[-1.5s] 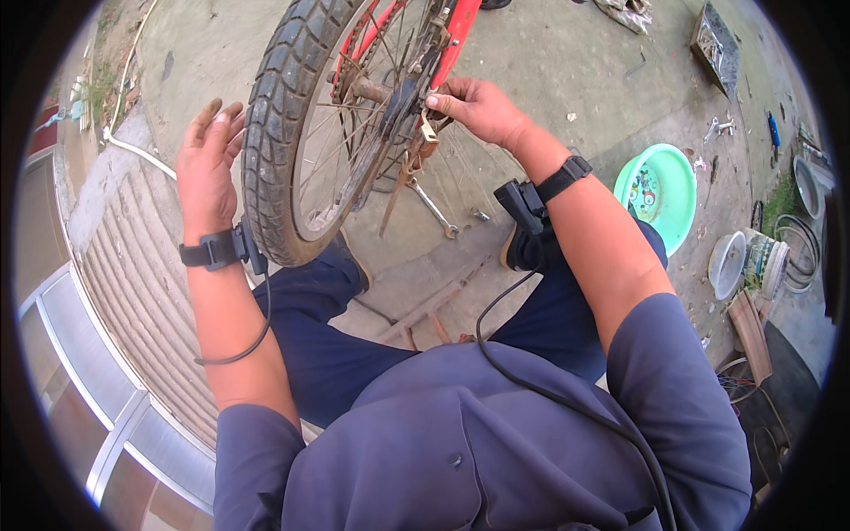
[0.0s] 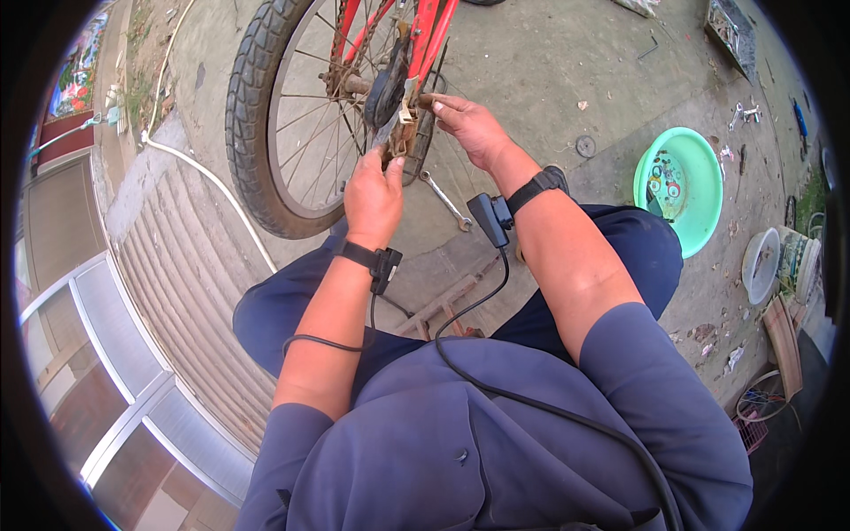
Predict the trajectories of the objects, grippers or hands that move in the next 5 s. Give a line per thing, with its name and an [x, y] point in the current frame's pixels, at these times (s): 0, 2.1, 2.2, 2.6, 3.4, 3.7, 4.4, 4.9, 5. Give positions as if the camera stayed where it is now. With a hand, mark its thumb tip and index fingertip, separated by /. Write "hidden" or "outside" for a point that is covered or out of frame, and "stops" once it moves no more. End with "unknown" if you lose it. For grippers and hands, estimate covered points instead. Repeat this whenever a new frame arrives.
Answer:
left hand: [400, 159]/[383, 149] [273, 140]/[256, 132] [273, 140]/[255, 132] [278, 143]/[261, 139] [284, 127]/[264, 124] [283, 121]/[263, 117] [281, 114]/[261, 111] [288, 114]/[269, 110] [290, 123]/[267, 117]
right hand: [430, 104]/[421, 98] [416, 101]/[409, 114] [417, 101]/[410, 114] [429, 103]/[414, 113] [427, 103]/[415, 117] [419, 106]/[411, 120] [418, 106]/[409, 122] [434, 108]/[424, 110] [438, 112]/[429, 110]

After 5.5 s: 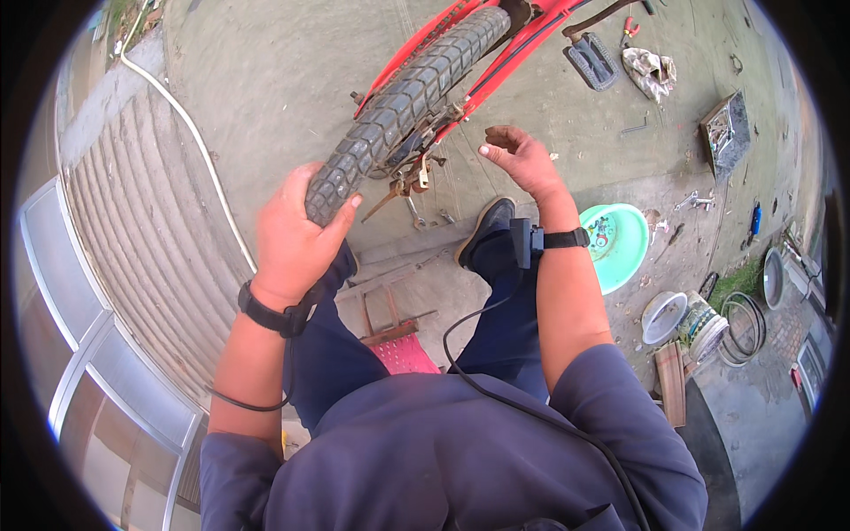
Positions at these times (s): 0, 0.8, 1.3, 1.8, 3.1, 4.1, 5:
red bicycle: [485, 46] outside outside [546, 4] [505, 46] [484, 52] [481, 56]
left hand: [355, 200]/[327, 171] [354, 200]/[333, 175] [359, 200]/[340, 172] [352, 178]/[323, 150] [422, 191]/[370, 168] [422, 167]/[373, 148] [416, 162]/[381, 144]
right hand: [479, 150]/[487, 133] [583, 205]/[579, 160] [519, 215]/[501, 160] [608, 194]/[601, 153] [484, 141]/[466, 93] [440, 128]/[433, 85] [436, 139]/[439, 104]

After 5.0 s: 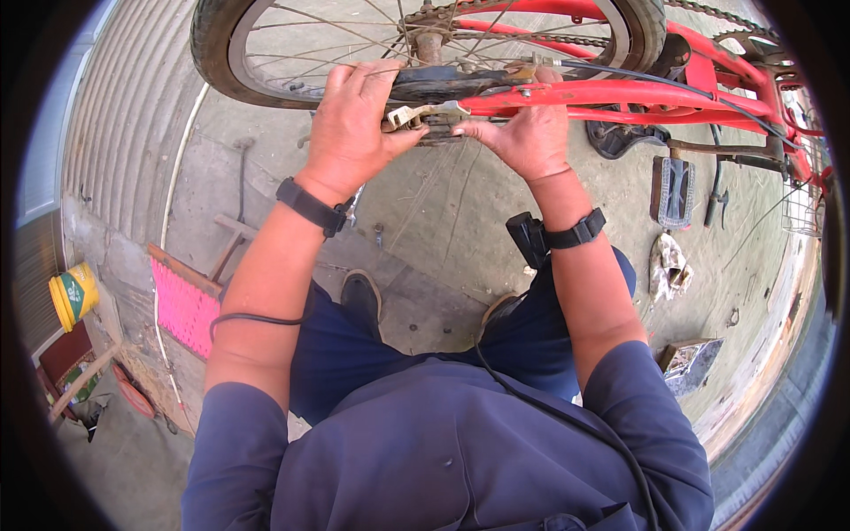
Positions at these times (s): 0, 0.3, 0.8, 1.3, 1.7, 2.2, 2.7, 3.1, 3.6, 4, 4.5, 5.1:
red bicycle: [578, 93] [573, 92] [566, 92] [566, 93] [563, 91] [562, 93] [565, 96] [565, 99] [571, 97] [574, 97] [589, 99] [677, 90]
rusty metal kickstand: [402, 121] [405, 122] [404, 121] [390, 123] [377, 127] [376, 129] [378, 132] [387, 136] [386, 132] [392, 124] [401, 138] [358, 76]
left hand: [414, 127]/[405, 66] [414, 126]/[405, 65] [413, 122]/[403, 67] [406, 151]/[377, 100] [445, 144]/[426, 130] [444, 132]/[428, 131] [444, 132]/[425, 137] [449, 145]/[430, 134] [383, 142]/[407, 136] [376, 132]/[409, 120] [386, 142]/[418, 140] [269, 207]/[244, 169]
right hand: [456, 126]/[493, 99] [451, 119]/[494, 95] [449, 114]/[495, 90] [446, 114]/[495, 93] [444, 115]/[495, 92] [447, 114]/[494, 92] [447, 115]/[500, 83] [447, 121]/[497, 92] [447, 121]/[497, 96] [452, 123]/[498, 96] [455, 126]/[495, 85] [508, 139]/[561, 127]

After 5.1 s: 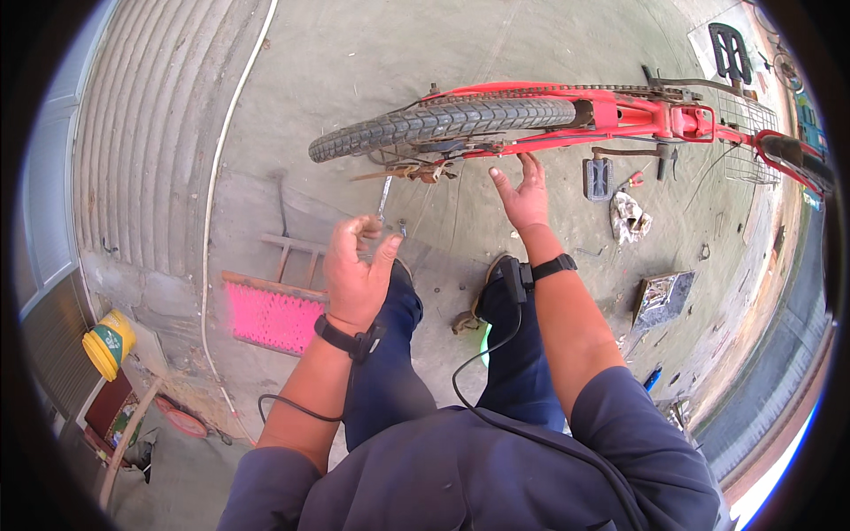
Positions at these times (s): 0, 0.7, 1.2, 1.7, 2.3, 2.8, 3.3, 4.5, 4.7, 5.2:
red bicycle: [598, 117] [614, 123] [607, 106] [589, 54] [545, 3] outside outside [426, 26] stops
rusty metal kickstand: [414, 171] [414, 171] [414, 171] [414, 171] [414, 171] [414, 171] [414, 171] [414, 171] [373, 85] [373, 89]
left hand: [399, 237]/[375, 219] [419, 155]/[426, 121] [415, 138]/[424, 101] [377, 52]/[375, 30] outside outside [371, 5]/[372, 6] [355, 34]/[351, 30] [373, 61]/[372, 60] [381, 70]/[374, 76]
right hand: [491, 167]/[523, 148] [559, 141]/[542, 142] [559, 134]/[540, 138] [517, 72]/[507, 80] [514, 10]/[502, 16] outside outside [442, 77]/[448, 84] [409, 86]/[418, 86] [393, 83]/[400, 90]

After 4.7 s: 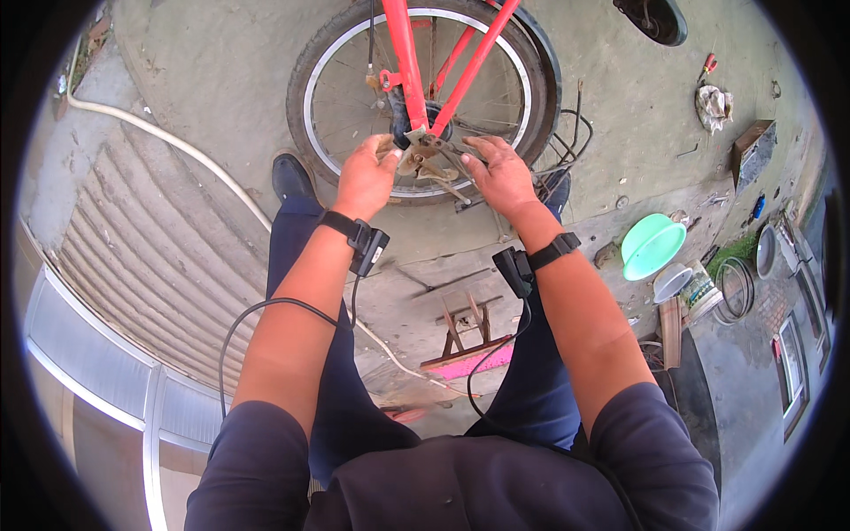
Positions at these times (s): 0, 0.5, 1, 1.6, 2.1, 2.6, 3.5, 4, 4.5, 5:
left hand: [394, 151]/[386, 140] [408, 145]/[403, 150] [403, 152]/[398, 153] [402, 144]/[395, 145] [401, 145]/[394, 145] [404, 144]/[395, 145] [403, 143]/[397, 144] [403, 161]/[381, 157] [396, 144]/[400, 146] [395, 140]/[401, 143]
right hand: [464, 160]/[467, 140] [436, 154]/[447, 149] [437, 155]/[447, 149] [436, 155]/[445, 149] [432, 159]/[443, 153] [431, 161]/[443, 153] [435, 163]/[446, 153] [438, 160]/[452, 149] [439, 168]/[451, 157] [433, 159]/[443, 169]

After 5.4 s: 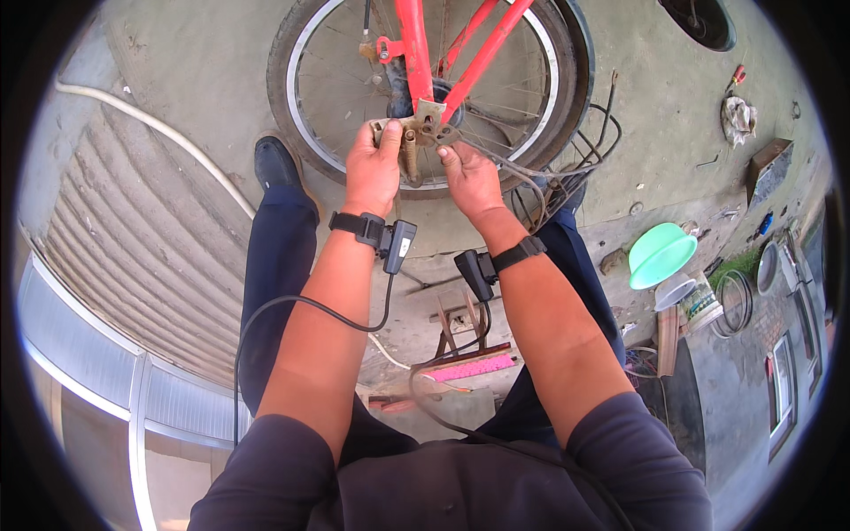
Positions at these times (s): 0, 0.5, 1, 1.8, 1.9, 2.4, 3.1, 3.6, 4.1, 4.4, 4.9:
left hand: [393, 120]/[398, 127] [397, 113]/[401, 121] [408, 113]/[404, 122] [408, 116]/[393, 112] [402, 125]/[377, 113] [441, 150]/[439, 155] [440, 141]/[447, 161] [444, 142]/[451, 161] [447, 100]/[433, 106] [448, 46]/[442, 43] [450, 41]/[446, 41]
right hand: [436, 151]/[446, 160] [439, 149]/[449, 160] [441, 152]/[449, 163] [439, 147]/[441, 150] [440, 144]/[440, 147] [441, 147]/[442, 149] [462, 138]/[502, 106] [424, 122]/[454, 106] [421, 127]/[453, 111] [418, 128]/[444, 111] [416, 128]/[442, 115]

